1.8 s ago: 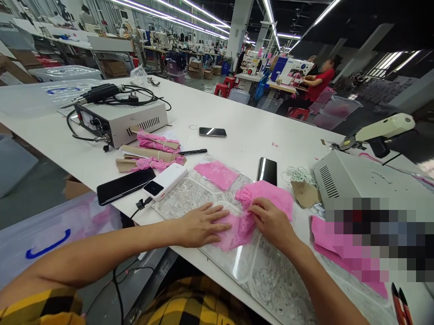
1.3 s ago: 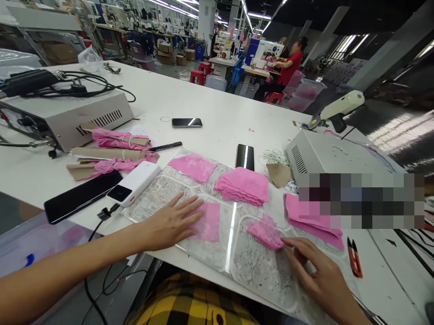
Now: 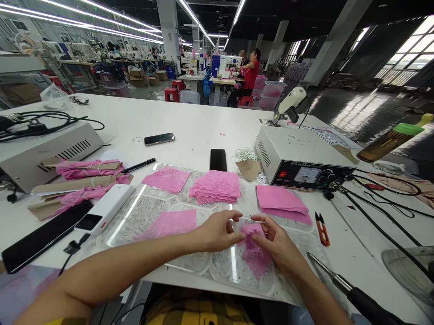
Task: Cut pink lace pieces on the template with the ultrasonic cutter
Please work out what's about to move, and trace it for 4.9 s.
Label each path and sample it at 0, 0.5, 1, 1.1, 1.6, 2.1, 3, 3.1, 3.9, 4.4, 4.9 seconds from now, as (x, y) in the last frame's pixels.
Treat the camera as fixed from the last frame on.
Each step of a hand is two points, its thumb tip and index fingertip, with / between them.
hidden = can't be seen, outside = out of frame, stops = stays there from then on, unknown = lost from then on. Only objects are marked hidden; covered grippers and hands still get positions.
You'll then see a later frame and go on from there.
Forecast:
pink mesh fabric piece: hidden hidden hidden hidden hidden hidden hidden hidden (248, 229) (248, 232) (259, 248)
left hand: (246, 237)/(243, 218) (251, 238)/(247, 230) (226, 236)/(228, 225) (226, 240)/(234, 229) (240, 238)/(244, 237) (266, 203)/(265, 204) (274, 199)/(269, 195) (272, 196)/(267, 196) (233, 250)/(232, 256) (234, 250)/(231, 255) (236, 252)/(230, 257)
right hand: (251, 233)/(250, 219) (257, 245)/(249, 216) (265, 242)/(262, 220) (267, 244)/(263, 220) (291, 245)/(286, 231) (295, 240)/(293, 235) (284, 205)/(280, 197) (281, 201)/(279, 194) (281, 253)/(271, 247) (266, 221)/(269, 229) (288, 257)/(285, 250)

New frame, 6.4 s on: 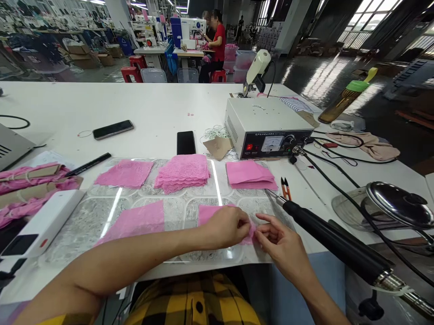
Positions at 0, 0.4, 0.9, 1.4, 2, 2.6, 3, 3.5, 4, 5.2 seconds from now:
pink mesh fabric piece: (216, 217) (230, 230) (229, 231) (232, 231) stops
pink mesh fabric piece: hidden (230, 224) (229, 224) (231, 224) (231, 224) (232, 226) (207, 218) (170, 224) (159, 226) (155, 226)
left hand: (244, 227)/(245, 236) (221, 217)/(221, 226) (226, 223)/(225, 233) (223, 224)/(219, 232) (220, 224)/(216, 232) (222, 226)/(218, 231) (186, 197)/(179, 206) (130, 219)/(128, 227) (103, 248)/(101, 257) (165, 239)/(180, 230)
right hand: (255, 230)/(253, 218) (259, 236)/(255, 226) (238, 223)/(240, 225) (244, 227)/(243, 222) (243, 222)/(249, 230) (249, 227)/(250, 222) (233, 234)/(233, 223) (202, 218)/(205, 214) (168, 208)/(173, 211) (247, 222)/(248, 225)

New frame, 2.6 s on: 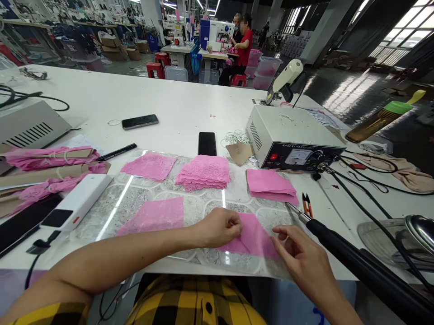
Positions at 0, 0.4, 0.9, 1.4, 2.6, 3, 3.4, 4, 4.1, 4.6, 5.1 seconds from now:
pink mesh fabric piece: (248, 232) (224, 221) (184, 221) (171, 220) (170, 219) (173, 210) stops
left hand: (242, 231)/(238, 236) (213, 197)/(204, 205) (158, 209)/(153, 217) (129, 233)/(126, 241) (186, 235)/(200, 227) (232, 247)/(246, 237) (231, 247)/(245, 239) (231, 246)/(247, 239) (232, 247)/(249, 238) (239, 252)/(257, 234) (248, 252)/(265, 247)
right hand: (270, 236)/(269, 231) (251, 240)/(249, 230) (222, 220)/(223, 216) (190, 204)/(192, 208) (269, 232)/(268, 234) (268, 239)/(268, 239) (271, 238)/(273, 241) (276, 243)/(277, 246) (275, 245)/(276, 244) (278, 248)/(277, 251) (321, 256)/(325, 248)

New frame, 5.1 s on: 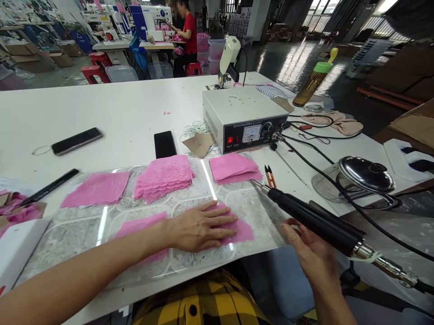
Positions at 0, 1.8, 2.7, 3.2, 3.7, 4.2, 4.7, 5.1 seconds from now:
black ultrasonic cutter handpiece: (316, 222) hidden (344, 255) (339, 254) (335, 253) (345, 258) (344, 258) (344, 254)
left hand: (221, 246)/(237, 233) (221, 248)/(236, 236) (222, 249)/(237, 236) (189, 246)/(205, 240) (215, 249)/(230, 239) (223, 250)/(237, 235) (230, 250)/(244, 235) (231, 250)/(244, 236)

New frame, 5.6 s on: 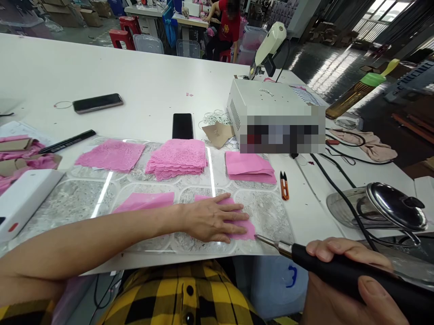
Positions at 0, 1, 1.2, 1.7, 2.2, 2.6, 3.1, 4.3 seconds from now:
black ultrasonic cutter handpiece: (354, 274) hidden hidden hidden hidden (253, 255) (252, 250) (274, 245)
left hand: (230, 243)/(246, 233) (190, 233)/(206, 226) (189, 235)/(203, 223) (196, 232)/(207, 223) (205, 231)/(212, 218) (206, 224)/(211, 212) stops

